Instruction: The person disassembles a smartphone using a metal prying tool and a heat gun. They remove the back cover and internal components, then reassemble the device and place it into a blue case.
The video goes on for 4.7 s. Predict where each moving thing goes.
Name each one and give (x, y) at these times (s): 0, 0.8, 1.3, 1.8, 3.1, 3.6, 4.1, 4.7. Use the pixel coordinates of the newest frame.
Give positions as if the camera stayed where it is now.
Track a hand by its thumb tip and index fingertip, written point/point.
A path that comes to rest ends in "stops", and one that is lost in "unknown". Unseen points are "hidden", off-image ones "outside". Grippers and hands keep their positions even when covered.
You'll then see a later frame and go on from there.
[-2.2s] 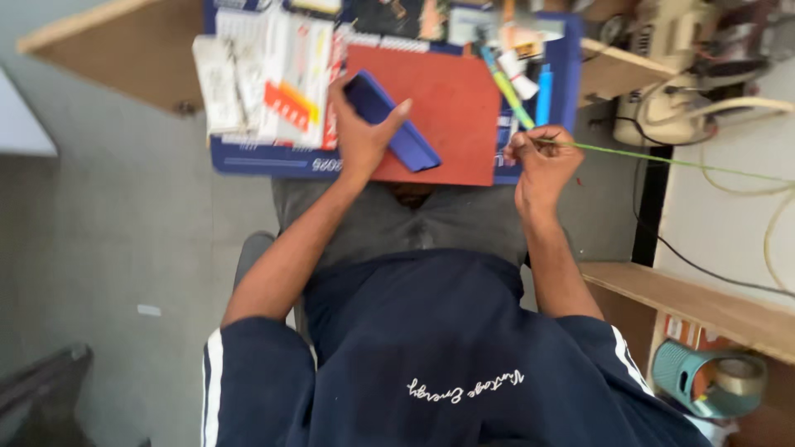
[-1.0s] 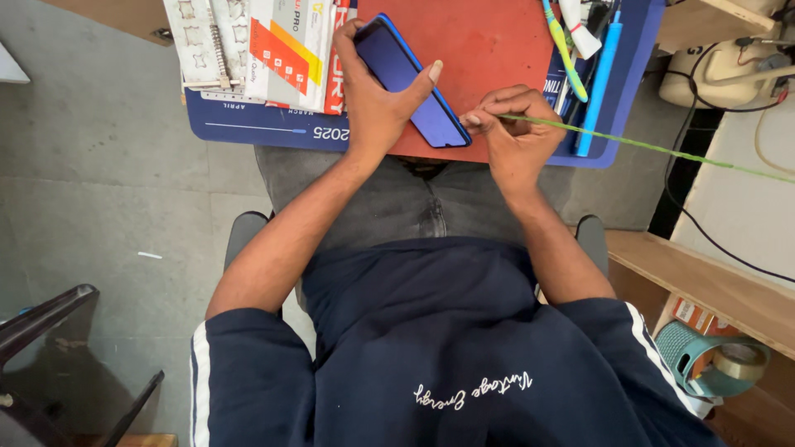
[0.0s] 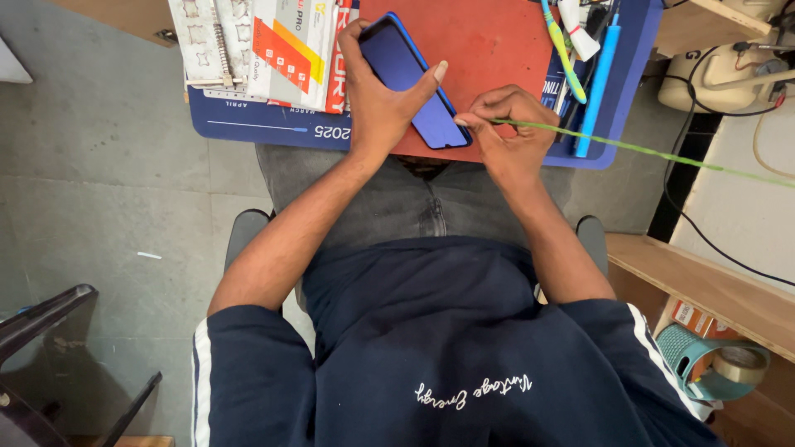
smartphone body: (414, 82) (415, 84) (426, 50) (416, 58) stops
left hand: (440, 69)/(370, 26) (440, 70)/(369, 26) (465, 42)/outside (451, 31)/outside (454, 37)/outside (454, 37)/outside (453, 37)/outside (443, 23)/outside
right hand: (460, 115)/(482, 118) outside (492, 86)/(484, 74) (451, 105)/(451, 108) (459, 109)/(449, 96) (459, 112)/(454, 104) (467, 108)/(465, 105) (472, 102)/(471, 99)

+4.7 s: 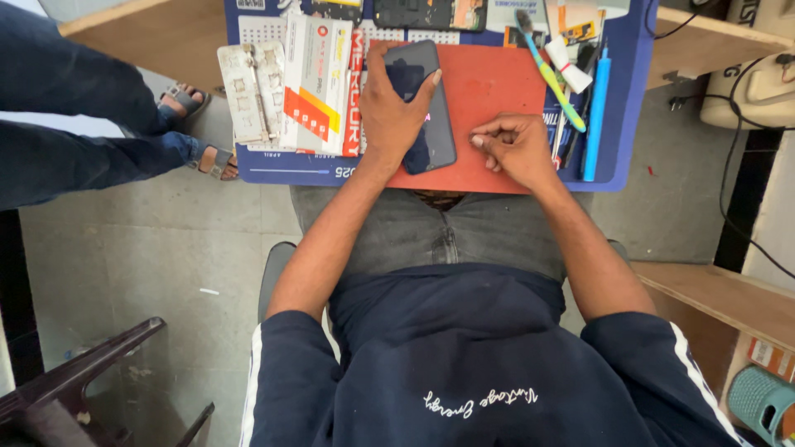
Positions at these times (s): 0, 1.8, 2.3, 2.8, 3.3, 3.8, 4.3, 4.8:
smartphone body: (420, 107) (420, 105) (443, 123) (453, 139) (465, 148) (420, 111) stops
blue phone back cover: hidden hidden (443, 119) (454, 135) (466, 144) hidden hidden hidden
left hand: (437, 75)/(393, 44) (423, 85)/(394, 42) (422, 125)/(425, 121) (447, 150)/(431, 147) (452, 154)/(437, 147) (446, 96)/(404, 66) (446, 103)/(403, 63) (446, 106)/(401, 65)

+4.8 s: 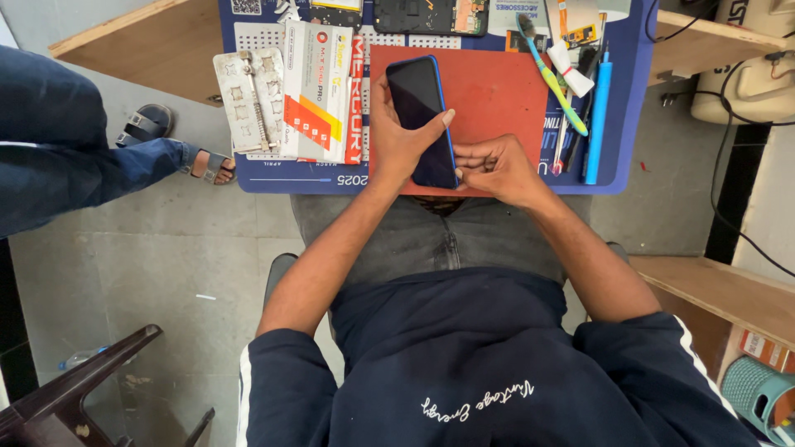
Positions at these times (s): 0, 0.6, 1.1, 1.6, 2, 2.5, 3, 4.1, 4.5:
smartphone body: (422, 123) (421, 123) (453, 144) (439, 140) (427, 133) (437, 137) (445, 134) (437, 170) (436, 175)
blue phone back cover: hidden hidden hidden (443, 140) (431, 132) (441, 134) (449, 130) (439, 169) (439, 173)
left hand: (449, 113)/(403, 71) (448, 115)/(402, 73) (478, 141)/(432, 86) (455, 128)/(419, 84) (440, 118)/(399, 83) (459, 141)/(408, 80) (442, 124)/(431, 77) (414, 140)/(423, 143) (412, 123)/(404, 112)
right hand: (461, 170)/(448, 147) (455, 160)/(447, 151) (485, 30)/(478, 48) (494, 141)/(472, 114) (503, 131)/(495, 135) (468, 183)/(457, 128) (470, 175)/(452, 126) (446, 212)/(437, 154) (444, 217)/(436, 165)

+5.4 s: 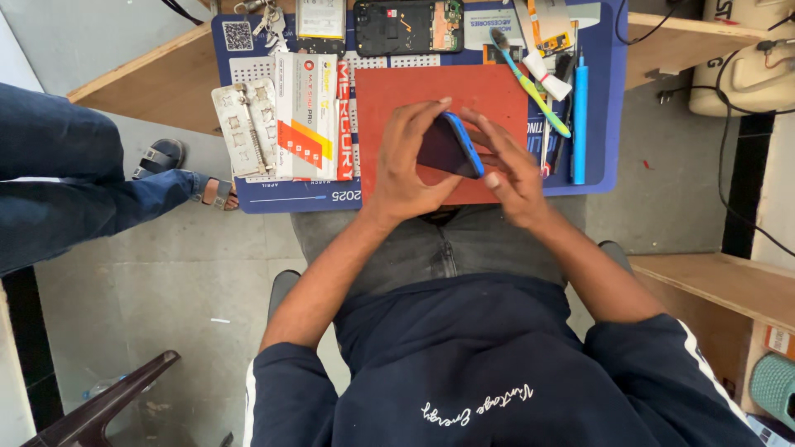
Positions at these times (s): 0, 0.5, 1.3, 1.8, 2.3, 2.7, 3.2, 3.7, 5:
smartphone body: (447, 147) (442, 153) (457, 148) (461, 138) (442, 119) (438, 127) (437, 134) (432, 146) (424, 151)
blue phone back cover: (457, 144) (447, 148) hidden hidden hidden hidden hidden hidden (428, 148)
left hand: (465, 171)/(444, 104) (463, 179)/(457, 120) (447, 168)/(433, 103) (416, 129)/(401, 122) (373, 99)/(390, 65) (385, 116)/(388, 69) (447, 133)/(395, 81) (454, 141)/(405, 88) (438, 150)/(395, 95)
right hand: (487, 175)/(480, 118) (497, 181)/(501, 124) (518, 137)/(509, 116) (528, 113)/(520, 106) (511, 133)/(504, 125) (500, 144)/(493, 141) (496, 159)/(489, 154) (475, 168)/(476, 171) (454, 198)/(440, 146)

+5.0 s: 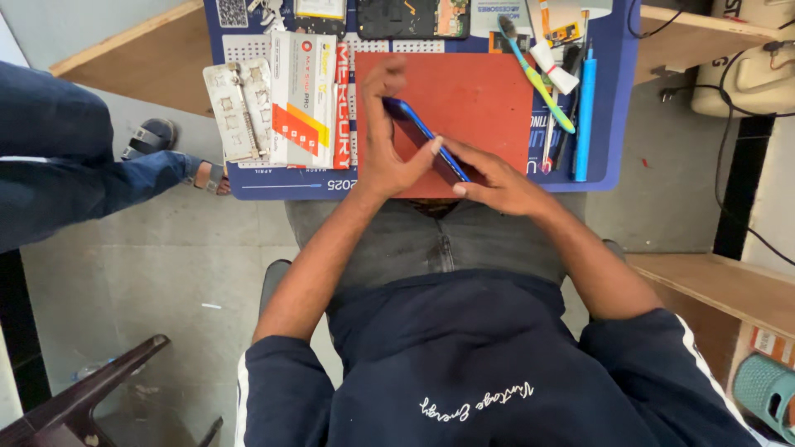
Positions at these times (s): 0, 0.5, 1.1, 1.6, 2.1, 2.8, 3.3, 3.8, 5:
smartphone body: (425, 142) (438, 116) (432, 128) (430, 126) (426, 138) (429, 132) (424, 137) (437, 114) (424, 133)
blue phone back cover: (429, 139) (443, 113) (434, 113) (433, 123) (430, 135) (432, 129) (424, 137) (435, 113) (419, 138)
left hand: (439, 141)/(397, 82) (458, 157)/(405, 70) (444, 155)/(413, 71) (439, 143)/(400, 65) (396, 98)/(411, 83) (365, 106)/(409, 71) (353, 109)/(413, 79) (432, 124)/(402, 54) (381, 100)/(390, 90)
right hand: (454, 192)/(441, 137) (452, 177)/(449, 120) (450, 171)/(444, 115) (448, 181)/(444, 116) (449, 189)/(439, 124) (445, 184)/(454, 110) (482, 145)/(434, 159) (453, 169)/(452, 114) (434, 190)/(449, 122)

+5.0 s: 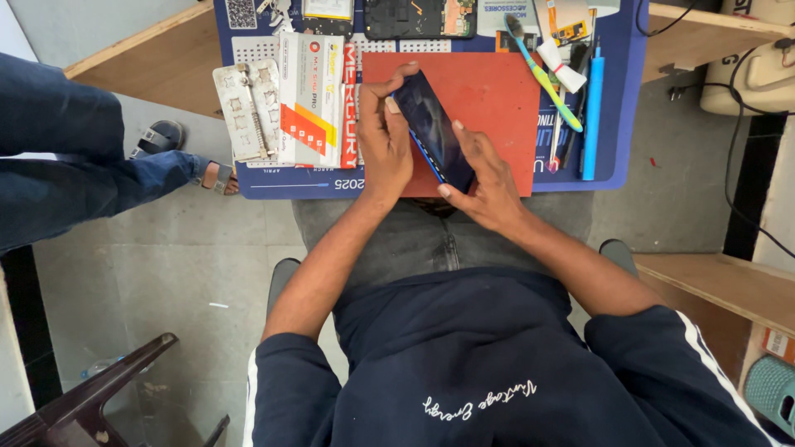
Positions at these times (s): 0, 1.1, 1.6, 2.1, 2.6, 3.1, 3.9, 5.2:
smartphone body: (431, 132) (447, 121) (462, 106) (463, 106) (459, 117) (475, 123) (481, 92) (468, 119)
blue phone back cover: (426, 137) (438, 130) (442, 117) (435, 120) (449, 121) (469, 126) (477, 95) (465, 124)
left hand: (388, 99)/(397, 89) (436, 130)/(415, 62) (440, 116)/(413, 56) (431, 121)/(421, 75) (447, 127)/(417, 82) (442, 133)/(420, 66) (394, 92)/(415, 85) (391, 99)/(392, 96)
right hand: (440, 189)/(456, 121) (461, 166)/(459, 109) (479, 148)/(472, 105) (486, 146)/(472, 106) (478, 158)/(463, 114) (514, 141)/(489, 119) (526, 88)/(511, 72) (507, 108)/(495, 95)

